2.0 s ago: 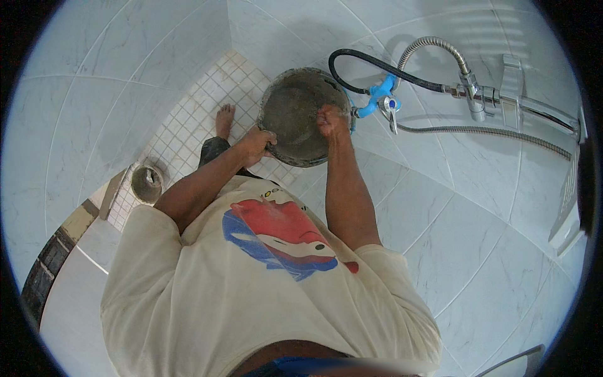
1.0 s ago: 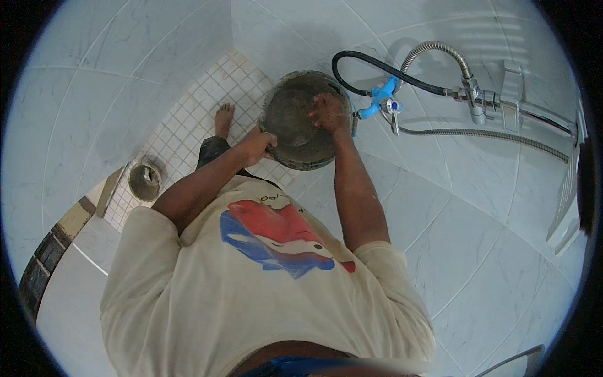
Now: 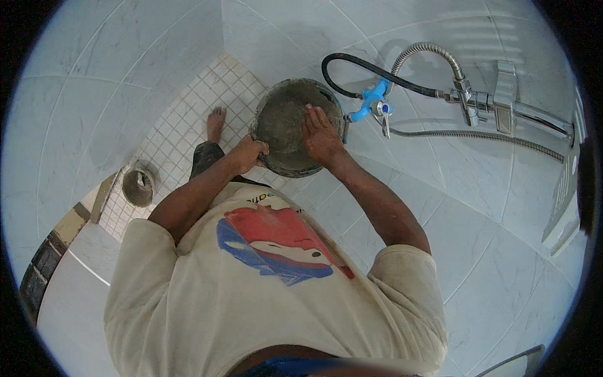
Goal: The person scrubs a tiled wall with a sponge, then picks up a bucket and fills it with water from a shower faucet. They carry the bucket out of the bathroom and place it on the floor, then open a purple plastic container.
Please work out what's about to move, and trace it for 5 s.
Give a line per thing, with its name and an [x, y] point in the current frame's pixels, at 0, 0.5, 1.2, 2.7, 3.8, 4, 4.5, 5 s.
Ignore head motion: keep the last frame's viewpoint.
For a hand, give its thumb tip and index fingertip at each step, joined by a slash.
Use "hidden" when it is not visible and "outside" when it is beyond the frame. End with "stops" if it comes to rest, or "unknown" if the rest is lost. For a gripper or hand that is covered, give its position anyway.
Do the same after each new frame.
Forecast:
right hand: [307, 136]/[305, 119] [308, 97]/[310, 101] [313, 113]/[320, 106] [297, 110]/[304, 116] [311, 127]/[312, 125] [318, 129]/[320, 129] [319, 108]/[319, 109] [316, 107]/[316, 113]

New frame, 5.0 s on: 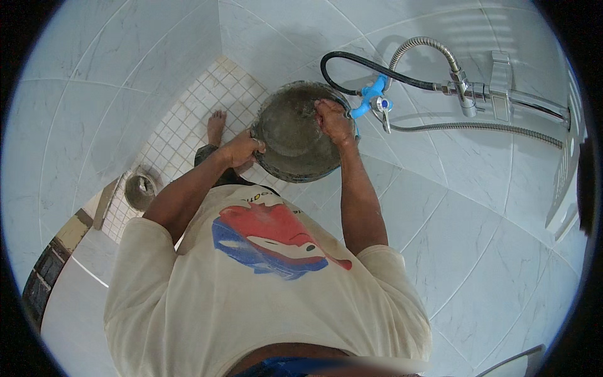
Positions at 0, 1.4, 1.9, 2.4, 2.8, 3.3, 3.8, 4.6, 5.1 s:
left hand: [264, 155]/[268, 144] [257, 147]/[262, 137] [256, 153]/[264, 142] [253, 149]/[262, 144] [260, 148]/[262, 137] [252, 152]/[261, 144] [253, 152]/[262, 143] [256, 157]/[263, 147] [252, 157]/[261, 145]
right hand: [316, 107]/[316, 112] [309, 110]/[306, 106] [317, 106]/[316, 109] [317, 109]/[327, 105] [314, 109]/[313, 101] [298, 109]/[302, 106] [317, 99]/[315, 115] [370, 136]/[379, 130] [378, 118]/[380, 115]

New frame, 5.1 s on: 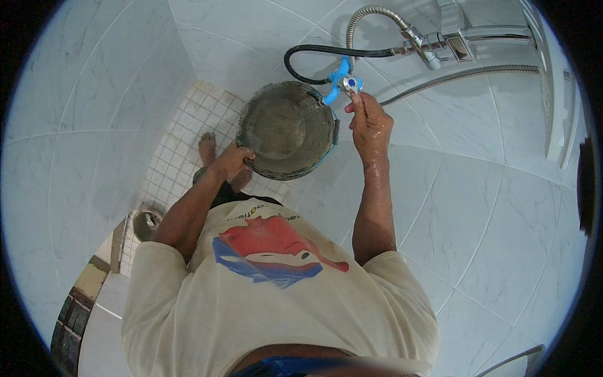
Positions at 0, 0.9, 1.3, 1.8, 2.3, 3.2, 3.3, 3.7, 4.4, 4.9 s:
cement-stained bucket with blue handle: [286, 130] [286, 130] [287, 132] [289, 132] [289, 131] [291, 130] [292, 130] [294, 128] [294, 118] [291, 122]
left hand: [245, 168]/[251, 155] [252, 158]/[255, 145] [248, 163]/[254, 152] [252, 165]/[254, 151] [249, 165]/[253, 155] [256, 159]/[255, 156] [257, 155]/[256, 151] [259, 153]/[261, 146] stops
right hand: [353, 99]/[354, 96] [355, 68]/[345, 78] [358, 86]/[348, 78] [350, 87]/[347, 76] [360, 88]/[351, 95] [337, 97]/[340, 108] [357, 79]/[349, 88] [364, 83]/[362, 78] [351, 104]/[357, 93] [325, 136]/[325, 127]

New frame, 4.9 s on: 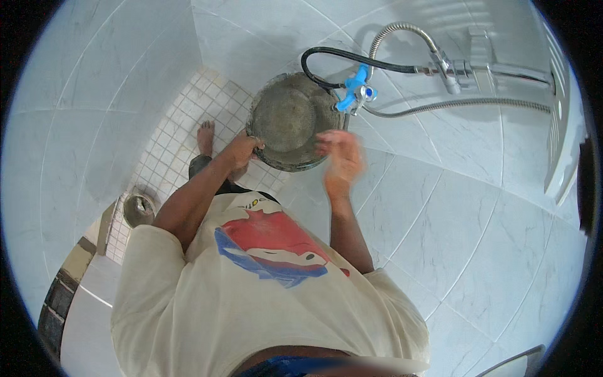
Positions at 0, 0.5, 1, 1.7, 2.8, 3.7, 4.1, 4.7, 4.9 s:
cement-stained bucket with blue handle: [295, 122] [288, 128] [279, 127] [271, 126] [268, 142] [266, 143] [261, 146] [228, 170] [208, 178]
left hand: [262, 149]/[261, 140] [248, 159]/[252, 150] [246, 168]/[248, 153] [238, 159]/[241, 149] [232, 171]/[236, 164] [234, 173]/[238, 163] [227, 175]/[230, 169] [202, 210]/[206, 198] [194, 227]/[197, 222]
right hand: [331, 141]/[331, 133] [302, 142]/[303, 136] [280, 149]/[281, 142] [260, 159]/[259, 150] [430, 90]/[428, 77] [373, 151]/[376, 149] [269, 170]/[265, 162] [309, 175]/[306, 174] [311, 175]/[316, 173]

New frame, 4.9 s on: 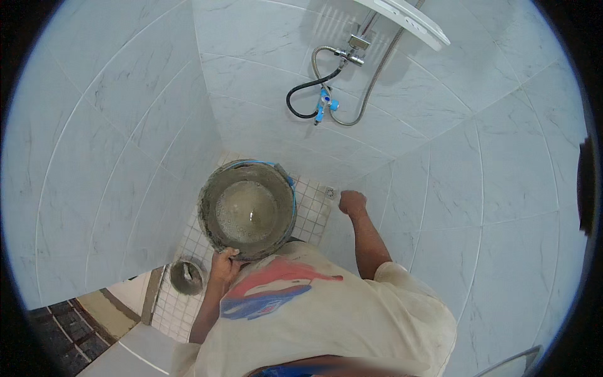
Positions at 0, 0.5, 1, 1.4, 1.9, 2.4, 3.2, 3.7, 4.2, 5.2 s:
cement-stained bucket with blue handle: [247, 209] [213, 254] [212, 283] [202, 325] [194, 375] [190, 369] [122, 317] [114, 301] [87, 292] [79, 238]
left hand: [239, 255]/[241, 251] [230, 300]/[227, 289] [249, 315]/[240, 309] [237, 345]/[229, 339] outside outside/[229, 374] [142, 347]/[140, 337] [131, 333]/[134, 324] [109, 315]/[107, 310] [82, 264]/[86, 260]
right hand: [337, 201]/[341, 200] [311, 231]/[312, 233] [300, 202]/[301, 203] [260, 214]/[262, 215] [246, 239]/[249, 241] [228, 246]/[232, 248] [252, 284]/[254, 283] [256, 296]/[257, 298] [224, 266]/[227, 266] [136, 230]/[145, 228]

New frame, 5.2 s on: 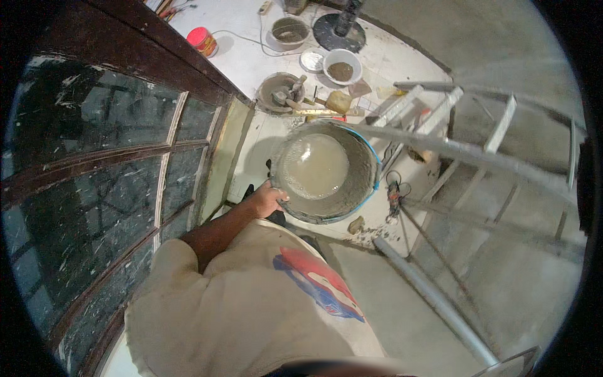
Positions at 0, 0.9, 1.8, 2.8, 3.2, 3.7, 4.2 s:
cement-stained bucket with blue handle: [325, 172] [360, 53] outside [190, 7] outside outside outside
left hand: [287, 194]/[290, 180] [338, 94]/[341, 89] [225, 9]/[227, 6] [205, 15]/[203, 20] [191, 1]/[190, 1] [202, 1]/[203, 4] [219, 13]/[220, 12]
right hand: [343, 273]/[343, 271] [402, 186]/[406, 188] [379, 120]/[382, 118] [299, 10]/[301, 11] [295, 0]/[296, 3] outside outside

